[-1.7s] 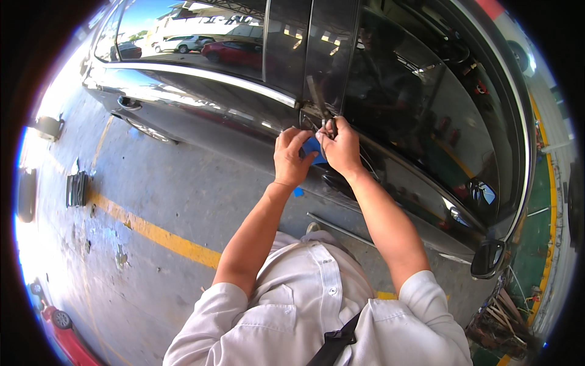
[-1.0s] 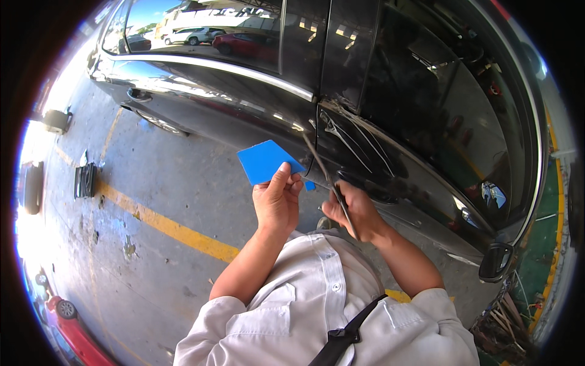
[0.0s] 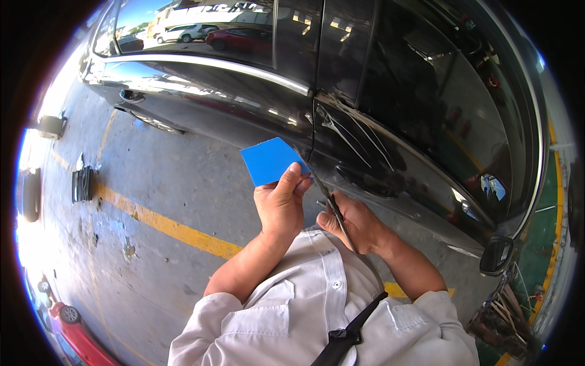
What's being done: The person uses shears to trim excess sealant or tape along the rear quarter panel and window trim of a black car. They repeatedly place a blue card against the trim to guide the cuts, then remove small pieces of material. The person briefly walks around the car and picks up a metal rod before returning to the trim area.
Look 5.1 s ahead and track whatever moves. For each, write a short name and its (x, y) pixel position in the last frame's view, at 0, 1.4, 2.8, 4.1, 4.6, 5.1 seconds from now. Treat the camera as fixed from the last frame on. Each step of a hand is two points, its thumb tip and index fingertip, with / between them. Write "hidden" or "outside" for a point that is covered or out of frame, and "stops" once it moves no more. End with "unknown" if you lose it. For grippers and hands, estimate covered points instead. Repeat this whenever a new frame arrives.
blue card: (272, 162) (290, 172) (313, 196) (335, 117) stops
metal shears: (331, 200) (336, 204) (345, 168) (354, 111) stops
left hand: (293, 164)/(289, 161) (311, 178)/(305, 170) (299, 187)/(297, 173) (336, 149)/(331, 126) (334, 139)/(330, 116) (332, 136)/(326, 113)
right hand: (317, 218)/(332, 214) (327, 221)/(340, 225) (333, 200)/(342, 191) (346, 126)/(357, 126) stops

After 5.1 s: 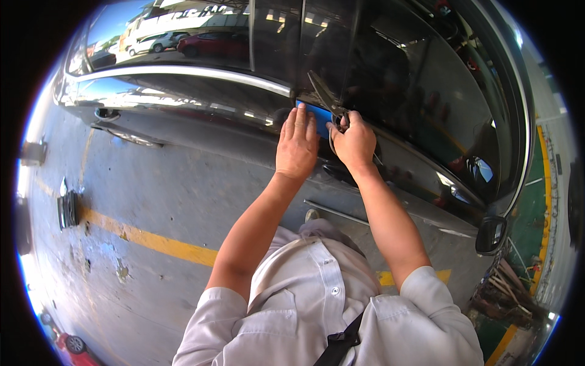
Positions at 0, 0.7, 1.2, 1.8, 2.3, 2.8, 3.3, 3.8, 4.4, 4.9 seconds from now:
blue card: (315, 119) (311, 118) (311, 117) (313, 118) (314, 121) (312, 124) (310, 124) (312, 124) (311, 134) (313, 125)
metal shears: (335, 110) (351, 169) (332, 166) (330, 169) (355, 149) (358, 160) (339, 159) (311, 151) (303, 160) (303, 155)
left hand: (316, 135)/(309, 112) (311, 130)/(307, 110) (310, 128)/(303, 114) (312, 133)/(320, 110) (313, 136)/(320, 118) (314, 138)/(317, 124) (312, 139)/(315, 125) (309, 139)/(315, 126) (309, 149)/(314, 133) (310, 141)/(314, 125)
right hand: (331, 124)/(344, 123) (338, 173)/(346, 188) (328, 163)/(320, 180) (328, 159)/(318, 175) (335, 148)/(346, 160) (334, 154)/(344, 157) (325, 151)/(335, 151) (308, 155)/(323, 141) (306, 169)/(319, 151) (311, 162)/(322, 140)

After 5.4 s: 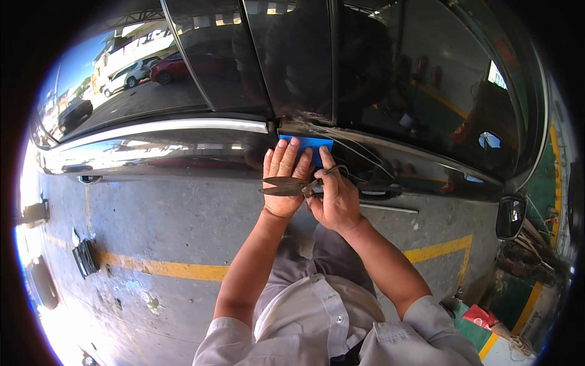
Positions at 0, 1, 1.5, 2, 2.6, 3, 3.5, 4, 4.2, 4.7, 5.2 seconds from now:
blue card: (306, 150) (313, 142) (317, 141) (318, 138) (317, 140) (316, 139) (313, 145) (306, 148) stops
metal shears: (303, 188) (313, 168) (340, 158) (342, 161) (335, 166) (335, 168) (330, 165) (336, 161) (361, 167) (360, 187) (344, 197)
left hand: (308, 167)/(307, 149) (319, 180)/(313, 158) (338, 178)/(324, 151) (342, 179)/(334, 154) (335, 176)/(330, 148) (336, 177)/(324, 147) (332, 176)/(325, 150) (324, 175)/(319, 148) (317, 179)/(318, 148) (308, 174)/(315, 146) (290, 151)/(314, 143)
right hand: (312, 191)/(320, 172) (320, 184)/(326, 152) (332, 177)/(334, 142) (331, 177)/(334, 143) (325, 177)/(332, 146) (325, 178)/(331, 147) (321, 180)/(330, 146) (325, 181)/(331, 156) (342, 177)/(347, 170) (345, 201)/(349, 201) (338, 203)/(334, 217)

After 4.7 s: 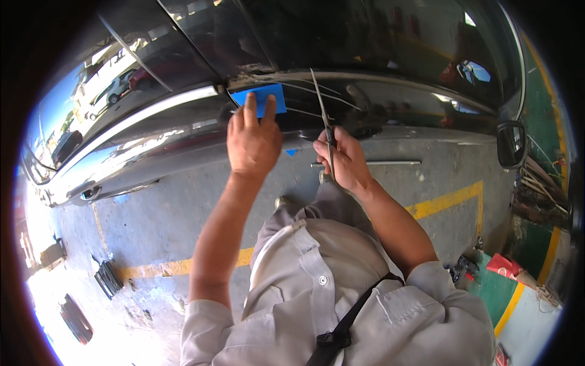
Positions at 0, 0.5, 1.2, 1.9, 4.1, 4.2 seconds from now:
metal shears: (327, 126) (310, 138) (305, 133) (316, 120) (317, 109) (317, 108)
left hand: (273, 127)/(271, 97) (250, 110)/(269, 95) (255, 111)/(277, 92) (256, 115)/(279, 93) (279, 119)/(283, 93) (279, 119)/(282, 93)
right hand: (314, 143)/(320, 144) (302, 143)/(307, 162) (295, 129)/(301, 157) (299, 130)/(308, 139) (297, 118)/(305, 117) (297, 117)/(305, 117)

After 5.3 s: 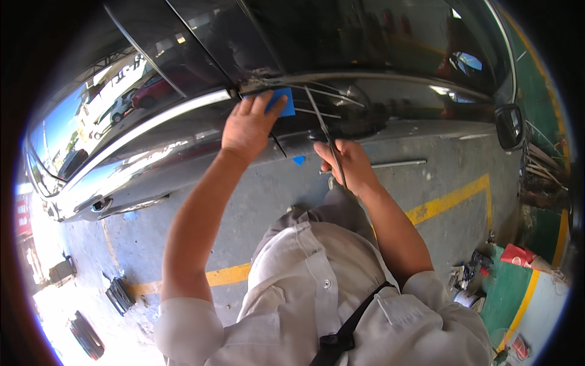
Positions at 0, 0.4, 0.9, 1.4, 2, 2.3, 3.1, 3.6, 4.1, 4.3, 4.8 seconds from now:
metal shears: (326, 135) (324, 142) (314, 144) (311, 136) (309, 131) (311, 140) (315, 170) (299, 147) (312, 146) (317, 143) (341, 123)
left hand: (260, 119)/(285, 97) (267, 112)/(280, 96) (269, 111)/(267, 99) (269, 111)/(281, 92) (271, 112)/(286, 93) (271, 111)/(287, 92) (270, 111)/(285, 93) (269, 111)/(286, 93) (270, 112)/(284, 94) (270, 111)/(284, 94) (282, 116)/(286, 95)
right hand: (315, 145)/(326, 160) (310, 144)/(317, 161) (300, 140)/(313, 164) (296, 127)/(310, 157) (293, 126)/(312, 156) (296, 135)/(312, 165) (310, 185)/(334, 182) (300, 165)/(322, 162) (314, 157)/(335, 159) (319, 153)/(345, 154) (334, 140)/(365, 146)

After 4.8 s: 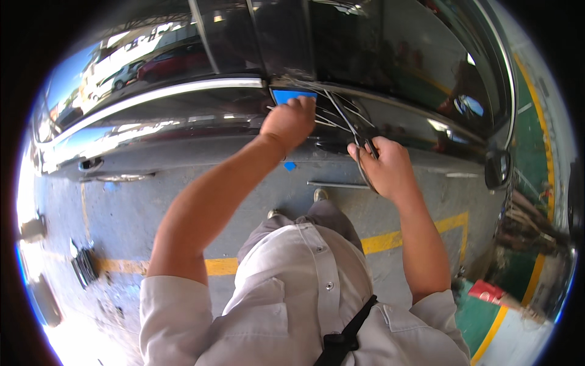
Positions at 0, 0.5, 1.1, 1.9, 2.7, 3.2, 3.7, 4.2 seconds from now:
blue card: (294, 102) (299, 100) (308, 96) (313, 97) (315, 94) (309, 96) (303, 105) (299, 113)
metal shears: (356, 135) (331, 108) (303, 122) (298, 127) (304, 145) (301, 135) (323, 98) (319, 100)
left hand: (298, 118)/(306, 100) (327, 123)/(315, 103) (331, 128)/(324, 105) (321, 136)/(319, 112) (330, 149)/(323, 114) (336, 123)/(322, 99) (326, 127)/(318, 104) (322, 130)/(315, 111)
right hand: (349, 149)/(372, 160) (335, 99)/(331, 115) (296, 112)/(304, 131) (292, 119)/(296, 114) (297, 136)/(303, 153) (304, 130)/(304, 143) (330, 99)/(328, 92) (327, 102)/(328, 97)

